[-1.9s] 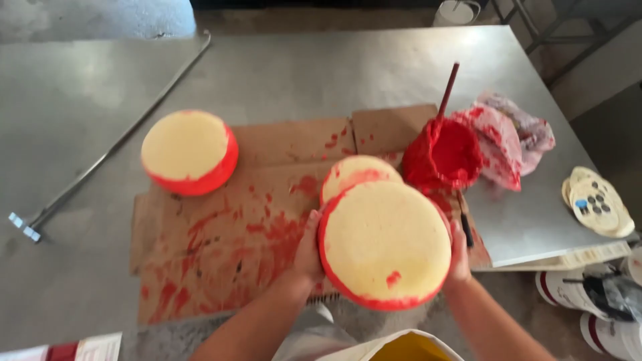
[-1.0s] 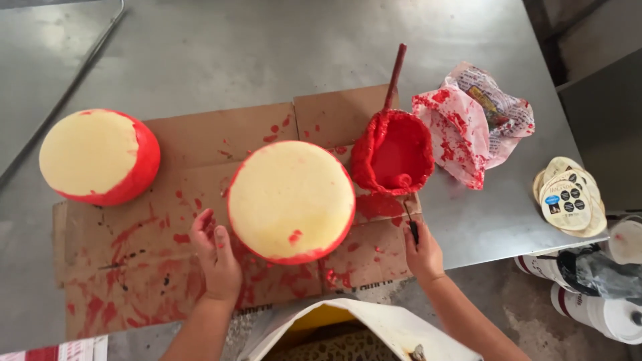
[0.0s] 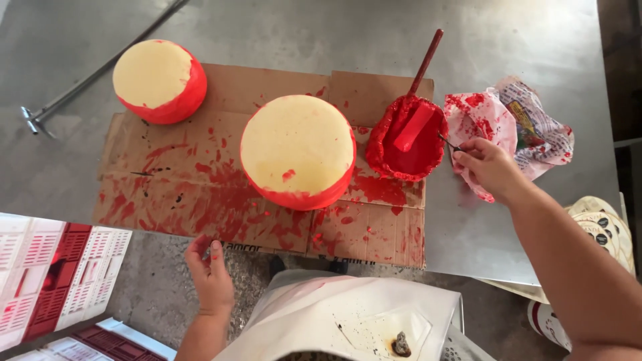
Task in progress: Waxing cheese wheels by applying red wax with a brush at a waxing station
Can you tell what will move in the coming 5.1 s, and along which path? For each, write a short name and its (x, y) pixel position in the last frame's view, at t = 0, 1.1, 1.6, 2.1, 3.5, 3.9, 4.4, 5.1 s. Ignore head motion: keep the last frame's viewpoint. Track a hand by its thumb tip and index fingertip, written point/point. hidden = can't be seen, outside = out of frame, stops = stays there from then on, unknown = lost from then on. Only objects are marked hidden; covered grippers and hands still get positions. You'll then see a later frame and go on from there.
small red wax roller: (413, 127) (418, 133) (313, 130) (326, 135) (355, 125) (361, 153) (342, 130) (307, 94)
left hand: (212, 247)/(203, 238) (209, 255)/(200, 249) (218, 252)/(207, 249) (195, 261)/(186, 254) (248, 109)/(250, 114) (248, 96)/(277, 117) (219, 152)/(252, 145) (210, 209)/(235, 207)
right hand: (455, 154)/(459, 155) (455, 174)/(442, 166) (359, 158)/(358, 144) (372, 151)/(371, 142) (370, 179)/(367, 172) (373, 205)/(371, 192) (381, 170)/(376, 158) (346, 118)/(348, 113)

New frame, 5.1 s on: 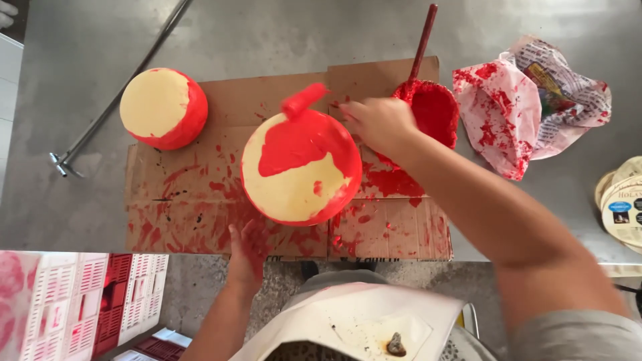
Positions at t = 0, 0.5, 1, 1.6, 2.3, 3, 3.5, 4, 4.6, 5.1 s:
small red wax roller: (304, 100) (362, 171) (362, 177) (359, 168) (347, 160) (334, 143) (360, 156) (358, 163) (349, 130) (327, 143)
left hand: (229, 228)/(254, 220) (211, 235)/(240, 225) (219, 151)/(260, 153) (198, 202)/(236, 200) (184, 217)/(218, 217) (203, 181)/(238, 187) (212, 142)/(247, 150) (223, 119)/(264, 139) (216, 165)/(269, 163) (213, 198)/(258, 185)
right hand: (349, 117)/(351, 112) (404, 202)/(399, 196) (390, 222)/(386, 214) (399, 201)/(391, 205) (377, 197)/(385, 183) (365, 182)/(376, 184) (370, 203)/(376, 220) (364, 210)/(361, 229) (373, 174)/(373, 190) (373, 164)/(380, 166)

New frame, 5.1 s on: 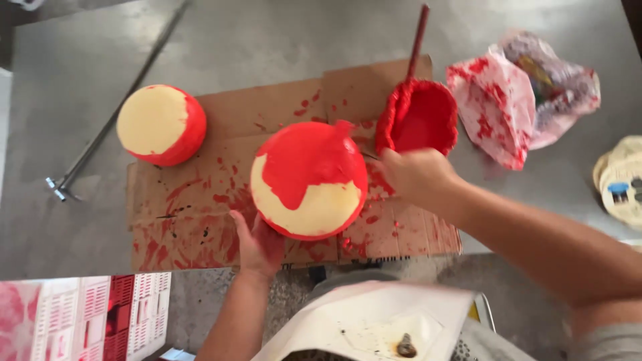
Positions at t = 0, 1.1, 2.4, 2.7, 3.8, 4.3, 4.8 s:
large cheese wheel with red wax: (308, 180) (310, 177) (311, 174) (309, 185) (312, 180) (304, 171) (308, 163)
small red wax roller: (336, 143) (365, 188) (376, 180) (359, 139) (418, 154) (411, 128) (378, 87)
left hand: (229, 208)/(270, 191) (230, 213)/(272, 208) (233, 144)/(278, 156) (228, 206)/(267, 197) (230, 200)/(255, 191) (227, 167)/(269, 165) (228, 190)/(261, 185)
right hand: (384, 161)/(391, 162) (408, 209)/(421, 212) (384, 229)/(376, 242) (398, 180)/(397, 201) (398, 201)/(394, 206) (381, 171)/(379, 181) (398, 136)/(404, 141)

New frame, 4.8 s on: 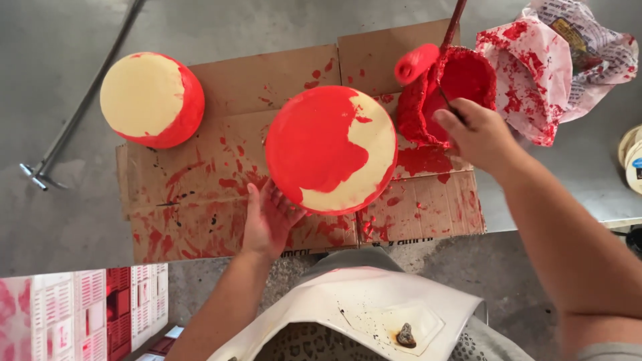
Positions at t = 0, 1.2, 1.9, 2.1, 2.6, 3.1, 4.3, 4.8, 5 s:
small red wax roller: (416, 63) (394, 118) (389, 104) (356, 69) (373, 118) (389, 141) (362, 109) (397, 164) (391, 109)
left hand: (247, 183)/(280, 175) (250, 246)/(272, 237) (258, 251)/(280, 238) (260, 248)/(281, 236) (246, 248)/(268, 236) (246, 237)/(268, 229) (239, 124)/(278, 129) (241, 119)/(280, 127) (245, 117)/(284, 123)
right hand: (436, 120)/(441, 125) (442, 132)/(459, 140) (443, 128)/(449, 123) (419, 104)/(400, 87) (428, 144)/(408, 124) (441, 170)/(430, 143) (423, 156)/(402, 129) (420, 211)/(418, 195) (409, 172)/(406, 158)

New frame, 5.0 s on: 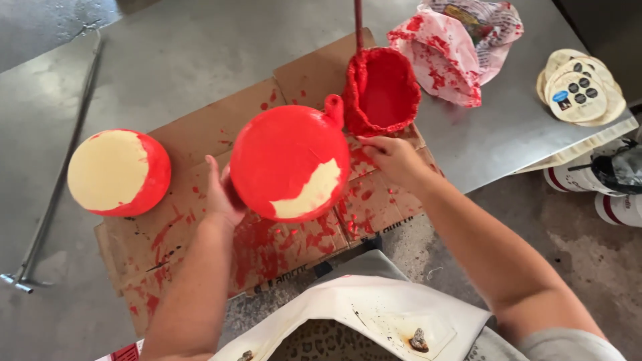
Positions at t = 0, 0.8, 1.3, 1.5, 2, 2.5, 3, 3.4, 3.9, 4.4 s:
small red wax roller: (334, 110) (357, 141) (357, 198) (305, 218) (355, 198) (275, 220) (282, 244) (323, 206) (239, 212) (333, 142)
left hand: (208, 155)/(246, 152) (207, 199)/(235, 186) (255, 304)/(265, 288) (263, 320)/(271, 305) (251, 350)/(258, 335) (248, 351)/(256, 336) (249, 354)/(256, 339) (263, 328)/(268, 316) (266, 327)/(271, 315) (259, 331)/(264, 318)
right hand: (369, 158)/(362, 148) (393, 172)/(394, 167) (399, 207)/(409, 216) (347, 230)/(359, 232) (393, 218)/(403, 234) (307, 245)/(318, 257) (335, 266)/(337, 261) (377, 211)/(378, 204) (297, 216)/(295, 211) (386, 171)/(383, 169)

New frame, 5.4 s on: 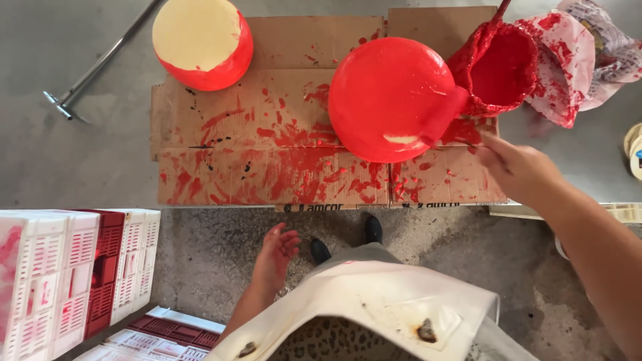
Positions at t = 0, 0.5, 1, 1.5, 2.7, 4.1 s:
small red wax roller: (443, 116) (426, 111) (440, 139) (421, 157) (369, 161) (460, 121)
left hand: (276, 234)/(283, 228) (290, 230)/(295, 224) (285, 233)/(291, 227) (278, 233)/(284, 228) (274, 247)/(280, 241) (278, 228)/(284, 222)
right hand: (475, 157)/(475, 155) (463, 141)/(485, 161) (457, 177)/(465, 200) (433, 194)/(443, 212) (425, 184)/(428, 182) (473, 160)/(467, 191)

